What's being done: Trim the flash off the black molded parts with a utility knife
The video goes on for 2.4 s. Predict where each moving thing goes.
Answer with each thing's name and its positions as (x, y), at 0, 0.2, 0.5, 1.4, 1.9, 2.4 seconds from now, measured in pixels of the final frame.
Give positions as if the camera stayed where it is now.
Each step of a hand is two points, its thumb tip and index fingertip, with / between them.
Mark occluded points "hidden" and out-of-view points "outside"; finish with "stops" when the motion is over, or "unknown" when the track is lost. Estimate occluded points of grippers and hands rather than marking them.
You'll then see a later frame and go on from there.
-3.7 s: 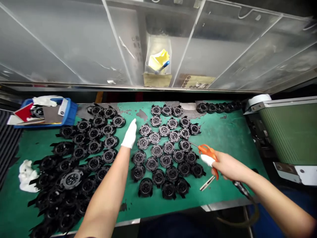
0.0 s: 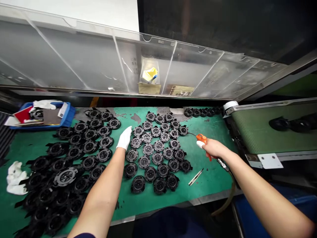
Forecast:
orange air blow gun: (203, 141) (180, 145) (162, 142) (168, 132) (168, 126) (187, 124)
right hand: (197, 144)/(202, 149) (177, 149)/(181, 150) (164, 147)/(166, 145) (166, 137)/(168, 137) (166, 130)/(167, 133) (186, 129)/(185, 132)

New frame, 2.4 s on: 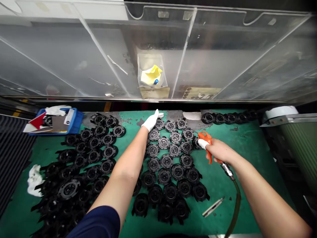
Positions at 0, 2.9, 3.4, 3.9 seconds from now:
orange air blow gun: (206, 139) (166, 227) outside (192, 227)
right hand: (203, 146)/(203, 149) outside outside outside

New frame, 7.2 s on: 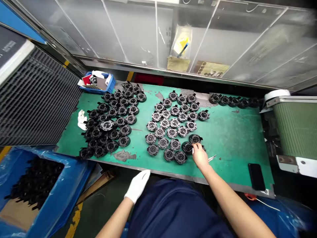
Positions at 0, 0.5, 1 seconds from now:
pair of black round molded parts: (191, 144) (198, 147) (212, 162)
left hand: (150, 174)/(150, 171) (175, 152)/(173, 145) (176, 151)/(174, 146)
right hand: (191, 150)/(192, 145) (199, 150)/(201, 147) (215, 166)/(216, 163)

